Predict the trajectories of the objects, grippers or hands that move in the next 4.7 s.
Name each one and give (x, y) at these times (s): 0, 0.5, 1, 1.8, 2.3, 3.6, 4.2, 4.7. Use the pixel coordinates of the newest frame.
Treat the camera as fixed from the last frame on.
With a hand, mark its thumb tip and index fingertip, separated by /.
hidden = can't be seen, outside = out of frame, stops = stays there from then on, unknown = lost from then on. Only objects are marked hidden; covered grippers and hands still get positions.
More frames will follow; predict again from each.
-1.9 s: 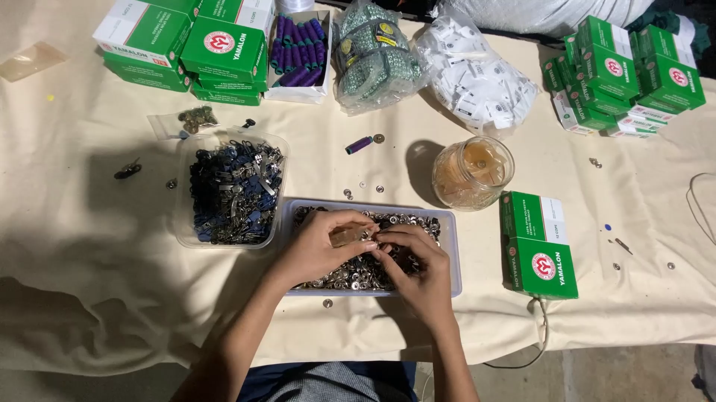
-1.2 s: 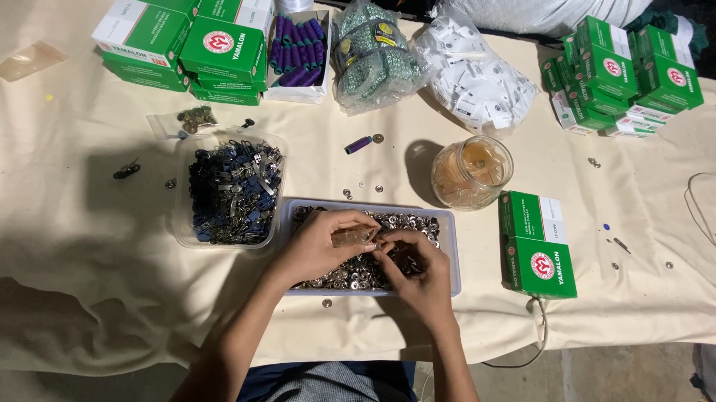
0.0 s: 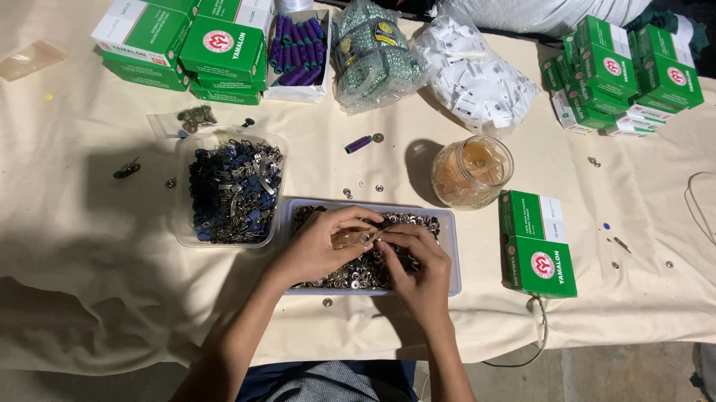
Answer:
small clear plastic bag of metal snaps: (350, 239) (351, 242) (358, 237) (358, 220) (353, 224) (353, 235) (360, 239) (364, 244)
silver metal snap button: (374, 238) (376, 241) (392, 238) hidden hidden hidden hidden hidden
left hand: (370, 248)/(386, 218) (364, 253)/(384, 209) (379, 248)/(386, 230) (365, 224)/(382, 194) (371, 237)/(369, 207) (368, 243)/(380, 212) (381, 259)/(385, 214) (381, 268)/(390, 225)
right hand: (380, 243)/(378, 237) (376, 246)/(375, 238) (396, 243)/(399, 234) (388, 250)/(385, 235) (388, 246)/(376, 236) (380, 242)/(379, 235) (386, 244)/(387, 239) (388, 245)/(388, 240)

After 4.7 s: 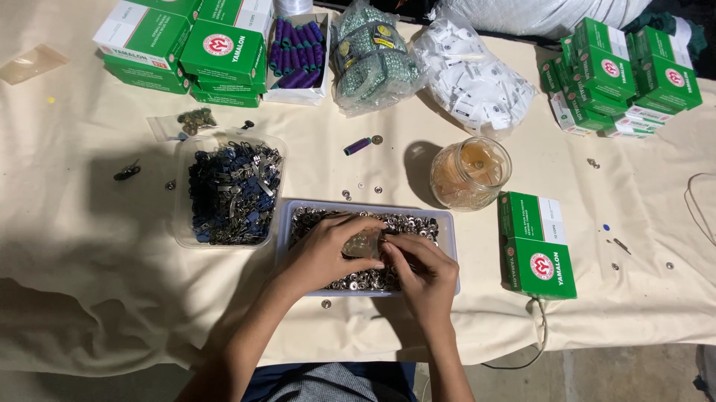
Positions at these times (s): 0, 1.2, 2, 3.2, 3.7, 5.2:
small clear plastic bag of metal snaps: (362, 245) (357, 233) (329, 216) (337, 212) (354, 208) (356, 223)
left hand: (379, 269)/(388, 225) (379, 255)/(375, 205) (358, 225)/(351, 205) (335, 202)/(346, 178) (366, 203)/(379, 200) (372, 229)/(381, 210)
right hand: (386, 246)/(386, 240) (399, 238)/(394, 235) (383, 267)/(379, 257) (388, 366)/(392, 341) (400, 250)/(398, 231) (385, 238)/(380, 218)

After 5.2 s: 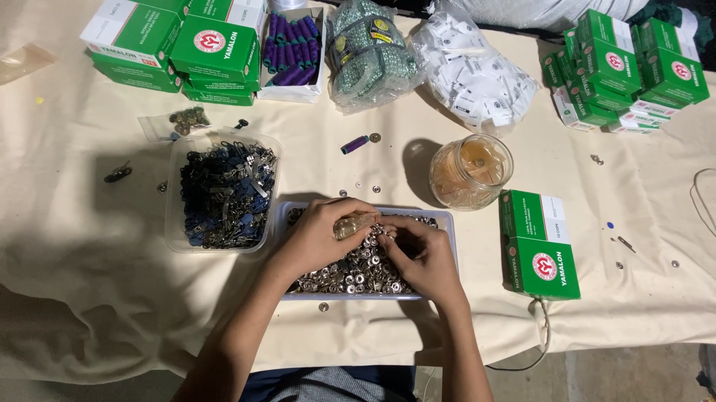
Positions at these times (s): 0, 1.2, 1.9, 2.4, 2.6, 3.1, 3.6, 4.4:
silver metal snap button: (378, 230) (385, 236) (383, 234) (386, 231) (387, 229) (385, 231) (383, 230) (394, 222)
right hand: (382, 240)/(377, 220) (380, 242)/(378, 225) (385, 242)/(384, 225) (388, 240)/(388, 219) (387, 239)/(389, 217) (388, 237)/(387, 216) (384, 240)/(382, 219) (401, 229)/(408, 213)

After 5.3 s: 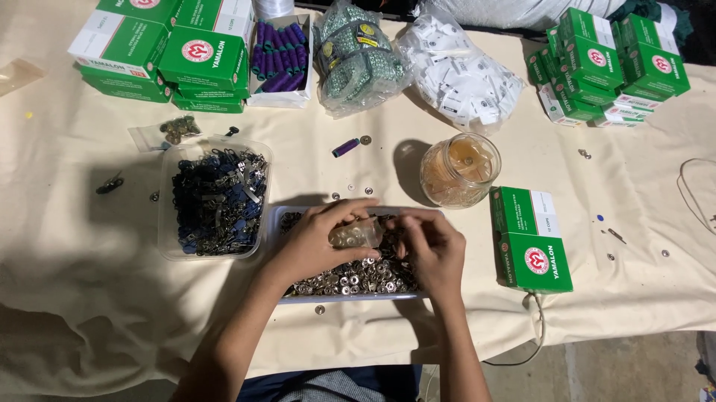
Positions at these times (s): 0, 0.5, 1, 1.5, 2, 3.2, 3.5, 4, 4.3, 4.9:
small clear plastic bag of metal snaps: (356, 234) (354, 235) (339, 207) (326, 209) (349, 252) (316, 226) (311, 225) (334, 247) (336, 251) (333, 244)
left hand: (375, 259)/(377, 200) (370, 261)/(373, 189) (361, 219)/(354, 177) (335, 216)/(343, 196) (369, 272)/(359, 231) (335, 237)/(330, 223) (332, 234)/(323, 218) (353, 254)/(346, 235) (355, 263)/(354, 235) (353, 253)/(351, 232)
right hand: (410, 217)/(402, 207) (386, 233)/(395, 211) (389, 238)/(387, 219) (391, 232)/(390, 224) (394, 243)/(394, 229) (368, 256)/(370, 238) (358, 261)/(363, 239) (362, 269)/(362, 250) (360, 266)/(361, 247) (368, 259)/(366, 244)

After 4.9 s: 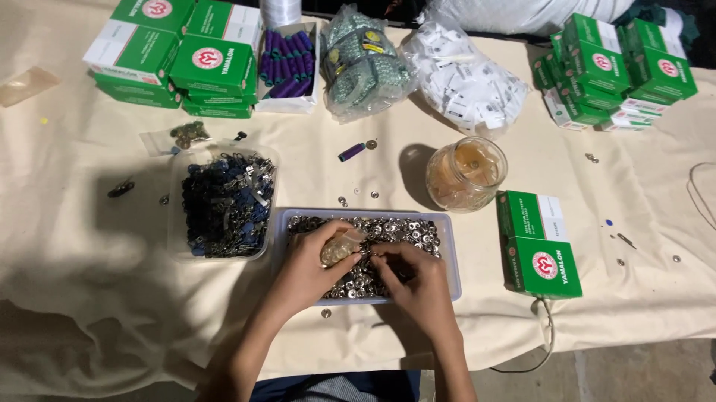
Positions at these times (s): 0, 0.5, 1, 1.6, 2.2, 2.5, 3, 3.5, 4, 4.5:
small clear plastic bag of metal snaps: (340, 247) (335, 240) (342, 244) (347, 247) (345, 247) (347, 250) (348, 252) (355, 260) (357, 266) (359, 268)
left hand: (359, 256)/(358, 235) (351, 240)/(352, 230) (360, 254)/(356, 231) (364, 259)/(359, 232) (363, 258)/(361, 233) (361, 259)/(363, 235) (369, 257)/(369, 233) (373, 271)/(381, 237) (376, 280)/(382, 249) (375, 278)/(379, 249)
right hand: (375, 262)/(372, 247) (386, 246)/(378, 235) (376, 248)/(375, 238) (377, 253)/(371, 244) (377, 253)/(376, 249) (373, 258)/(371, 251) (382, 255)/(381, 248) (387, 258)/(387, 251) (383, 266)/(381, 254) (389, 263)/(391, 251)

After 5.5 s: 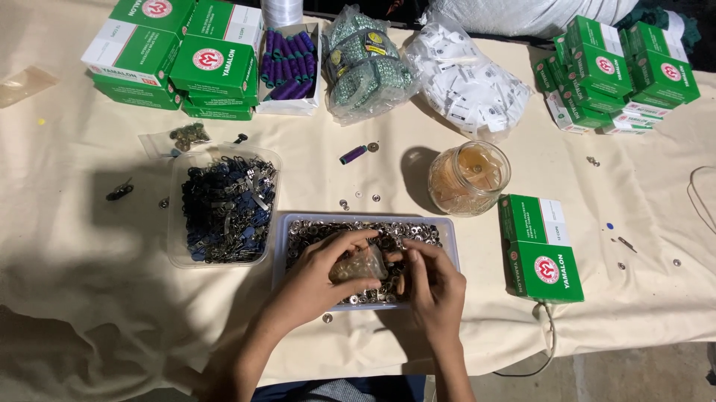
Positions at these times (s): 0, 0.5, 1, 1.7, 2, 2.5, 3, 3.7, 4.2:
small clear plastic bag of metal snaps: (358, 266) (354, 264) (342, 260) (338, 254) (330, 249) (333, 242) (337, 243) (340, 249) (339, 251)
left hand: (375, 284)/(374, 233) (370, 283)/(364, 232) (363, 277)/(355, 231) (363, 266)/(358, 234) (356, 254)/(353, 240) (355, 247)/(342, 234) (358, 250)/(348, 231) (359, 260)/(355, 236) (357, 262)/(354, 235)
right hand: (414, 254)/(404, 243) (390, 262)/(388, 232) (410, 254)/(403, 243) (387, 261)/(384, 250) (386, 246)/(379, 231) (370, 245)/(372, 232) (371, 243)/(372, 234) (371, 254)/(370, 246) (373, 253)/(376, 247)

